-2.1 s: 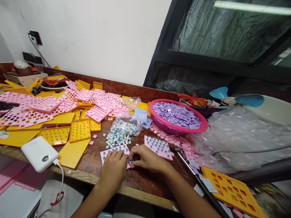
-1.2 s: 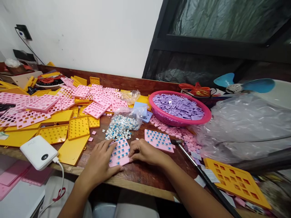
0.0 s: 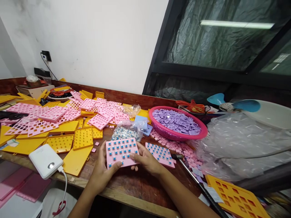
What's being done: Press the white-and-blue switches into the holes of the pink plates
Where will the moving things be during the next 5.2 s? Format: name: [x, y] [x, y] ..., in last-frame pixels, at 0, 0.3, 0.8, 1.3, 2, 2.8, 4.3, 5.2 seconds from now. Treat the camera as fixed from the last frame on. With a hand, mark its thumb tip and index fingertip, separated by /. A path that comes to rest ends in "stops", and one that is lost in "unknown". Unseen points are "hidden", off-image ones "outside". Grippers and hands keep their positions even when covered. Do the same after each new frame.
pink plate with square holes: [122, 153] [121, 155] [155, 148] [164, 152] [153, 146] hidden [159, 148] [159, 148]
pink plate with square holes: hidden hidden hidden hidden hidden [119, 111] [129, 174] [139, 177]
white-and-blue switch: hidden hidden hidden hidden hidden hidden [116, 165] [127, 163]
left hand: [119, 161]/[107, 141] [119, 160]/[109, 143] [117, 164]/[112, 145] [107, 161]/[112, 153] [110, 163]/[113, 155] [108, 162]/[112, 155] [117, 164]/[121, 163] [124, 164]/[129, 162]
right hand: [130, 155]/[127, 144] [127, 160]/[126, 148] [159, 150]/[160, 148] [160, 163]/[162, 151] [142, 145]/[144, 136] [121, 113]/[121, 110] [130, 168]/[129, 166] [129, 168]/[132, 164]

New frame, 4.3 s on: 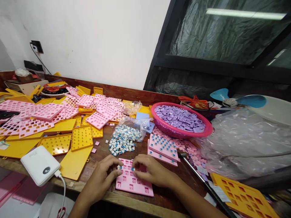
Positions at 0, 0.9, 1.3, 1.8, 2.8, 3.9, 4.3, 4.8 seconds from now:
pink plate with square holes: [134, 178] [145, 180] [144, 180] [144, 179] [140, 177] [140, 177] [141, 177] [136, 175]
white-and-blue switch: [120, 168] [131, 165] [130, 165] [128, 165] [123, 165] stops
white-and-blue switch: [133, 170] [133, 165] [133, 165] [132, 165] [129, 164] stops
left hand: [121, 168]/[124, 166] [127, 166]/[132, 163] [129, 166]/[134, 166] [128, 164]/[130, 167] [117, 162]/[118, 162] [127, 168]/[130, 165] [127, 170]/[126, 170] [124, 168]/[123, 171]
right hand: [134, 170]/[133, 168] [132, 170]/[136, 165] [133, 168]/[133, 165] [132, 166]/[134, 166] [134, 152]/[132, 149] [133, 161]/[130, 161] [133, 162]/[132, 163] [133, 153]/[131, 150]

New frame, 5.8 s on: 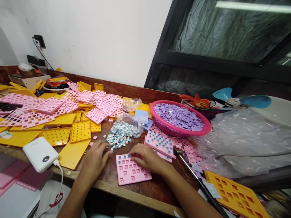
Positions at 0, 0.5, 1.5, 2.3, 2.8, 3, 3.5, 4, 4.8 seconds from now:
left hand: [112, 152]/[112, 150] [112, 151]/[115, 152] [119, 163]/[121, 161] [119, 163]/[122, 163] [117, 163]/[122, 162] [118, 162]/[121, 161] [118, 163]/[121, 161] [117, 162]/[119, 163] [109, 150]/[113, 147]
right hand: [131, 157]/[129, 158] [130, 157]/[127, 155] [126, 154]/[125, 155] [127, 146]/[125, 142] [133, 153]/[133, 153] [132, 156]/[131, 155] [133, 155]/[130, 156] [132, 155]/[130, 156] [135, 149]/[133, 150]

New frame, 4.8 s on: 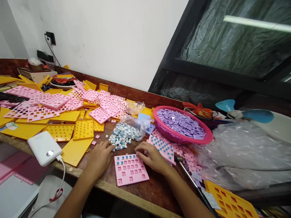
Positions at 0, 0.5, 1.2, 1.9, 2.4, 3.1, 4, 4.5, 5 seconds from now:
pink plate with square holes: [130, 170] [130, 170] [128, 164] [121, 164] stops
left hand: [111, 150]/[115, 147] [111, 151]/[114, 151] [124, 161]/[125, 160] [123, 160]/[124, 161] [119, 158]/[120, 159] [119, 158]/[119, 161] [116, 152]/[119, 151] [115, 151]/[116, 153] [112, 150]/[115, 152]
right hand: [137, 152]/[135, 152] [135, 157]/[131, 154] [133, 150]/[132, 151] [133, 155]/[131, 155] [132, 153]/[131, 153] [130, 154]/[130, 154] [129, 153]/[128, 154] [128, 154]/[128, 155] [131, 147]/[127, 143]

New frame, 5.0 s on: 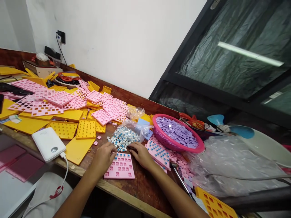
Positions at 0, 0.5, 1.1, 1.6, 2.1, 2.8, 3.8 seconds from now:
left hand: [114, 152]/[117, 154] [108, 161]/[112, 165] [110, 159]/[112, 163] [109, 159]/[112, 160] [110, 159]/[111, 161] [106, 149]/[114, 148] [119, 158]/[125, 158]
right hand: [131, 150]/[128, 146] [129, 146]/[128, 146] [121, 157]/[118, 157] [121, 156]/[118, 157] [120, 157]/[119, 159] [125, 152]/[118, 146] [130, 149]/[130, 151]

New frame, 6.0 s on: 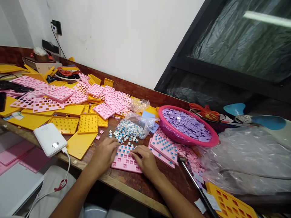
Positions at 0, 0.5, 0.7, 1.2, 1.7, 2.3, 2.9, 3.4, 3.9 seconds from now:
left hand: [116, 148]/[121, 146] [111, 144]/[115, 146] [114, 147]/[117, 148] [109, 147]/[113, 146] [123, 162]/[130, 159] [120, 163]/[123, 165] [117, 164]/[120, 168] [107, 144]/[116, 138] [106, 142]/[110, 141]
right hand: [130, 152]/[130, 154] [138, 148]/[131, 144] [138, 149]/[130, 148] [140, 148]/[138, 148] [135, 157]/[132, 157] [134, 154]/[132, 153] [132, 153]/[132, 153] [134, 157]/[130, 156] [138, 149]/[133, 145]

